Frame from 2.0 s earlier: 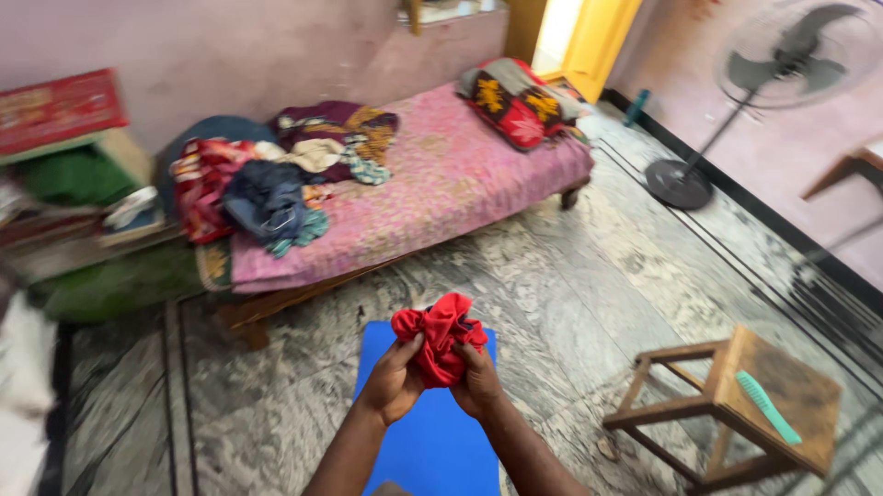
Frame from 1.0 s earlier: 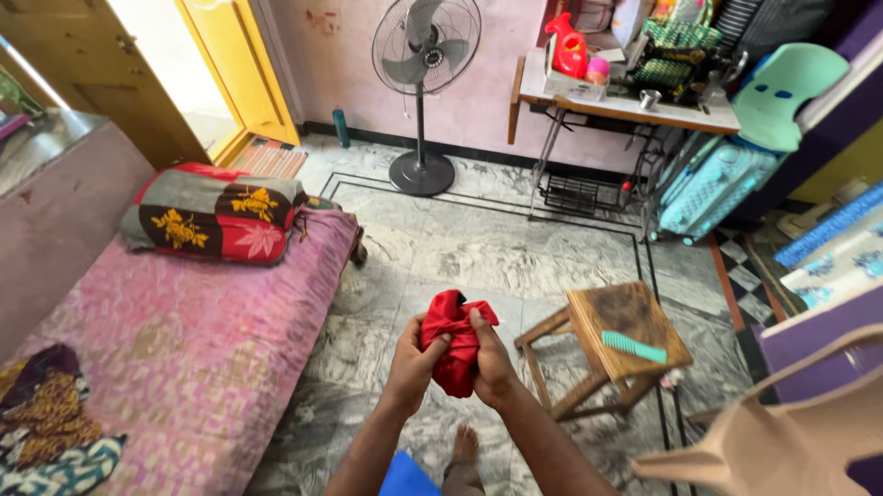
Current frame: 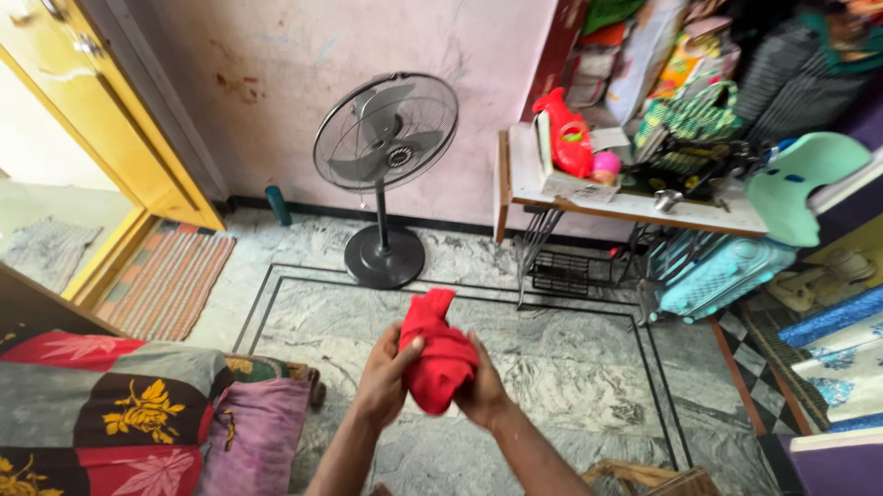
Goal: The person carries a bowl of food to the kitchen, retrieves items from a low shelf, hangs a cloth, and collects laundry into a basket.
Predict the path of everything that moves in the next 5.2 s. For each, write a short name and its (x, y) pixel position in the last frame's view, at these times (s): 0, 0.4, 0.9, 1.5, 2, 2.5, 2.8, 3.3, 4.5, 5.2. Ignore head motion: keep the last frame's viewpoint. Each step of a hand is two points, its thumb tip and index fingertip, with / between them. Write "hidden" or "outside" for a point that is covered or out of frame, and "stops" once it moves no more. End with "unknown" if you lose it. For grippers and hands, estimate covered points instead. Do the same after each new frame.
red cloth: (436, 351) (345, 245) (203, 162) (40, 109) outside outside outside outside outside outside
left hand: (417, 340)/(421, 324) (325, 229)/(333, 222) (178, 154)/(182, 159) (12, 107)/(18, 118) outside outside outside outside outside outside
right hand: (474, 333)/(439, 331) (363, 229)/(343, 237) (220, 132)/(211, 141) (32, 87)/(23, 96) outside outside outside outside outside outside

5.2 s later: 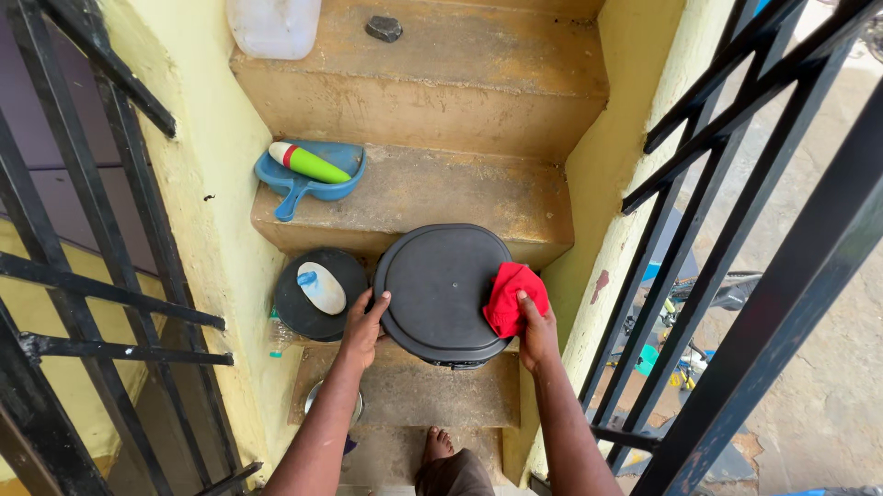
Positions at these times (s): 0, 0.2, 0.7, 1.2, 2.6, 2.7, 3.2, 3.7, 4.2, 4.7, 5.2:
red cloth: (515, 298) (522, 301) (580, 127) (490, 60) hidden hidden hidden outside outside outside outside
green bin with dark lid: (444, 293) (448, 303) (454, 177) (420, 132) hidden hidden hidden (394, 76) stops
left hand: (386, 300)/(382, 292) (390, 297)/(385, 286) (361, 182)/(359, 160) (376, 159)/(350, 152) unknown
right hand: (522, 296)/(522, 285) (532, 290)/(528, 278) (594, 115)/(581, 99) (492, 54)/(488, 51) unknown

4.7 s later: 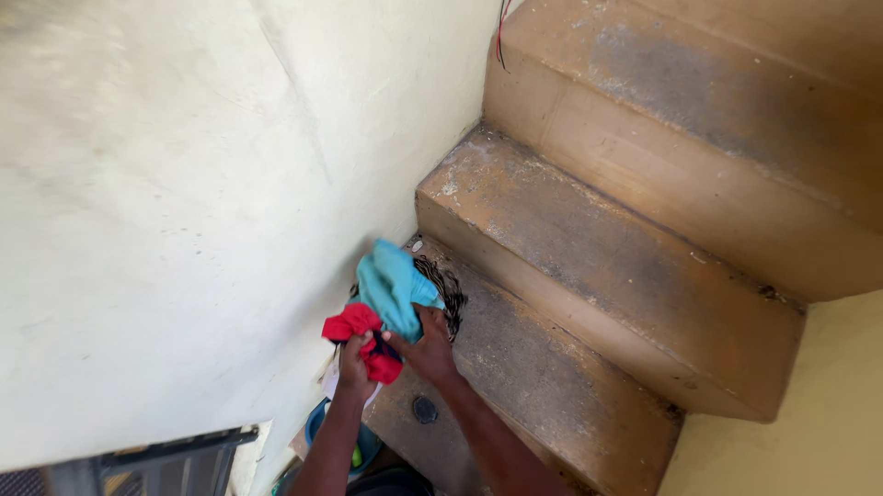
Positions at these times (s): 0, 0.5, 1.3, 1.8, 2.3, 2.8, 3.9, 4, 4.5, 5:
red cloth: (363, 340) (417, 260) (376, 185) (316, 137) outside hidden hidden hidden hidden hidden
teal garment: (395, 287) (454, 218) (314, 75) (490, 228) outside outside hidden hidden hidden hidden
black and beige patterned cloth: (443, 289) (460, 268) outside outside hidden hidden hidden hidden hidden hidden
left hand: (370, 331)/(374, 321) (425, 249)/(426, 235) (292, 70)/(340, 70) (331, 101)/(353, 114) outside unknown
right hand: (389, 330)/(418, 300) (469, 237)/(471, 226) outside (395, 161)/(410, 102) outside unknown

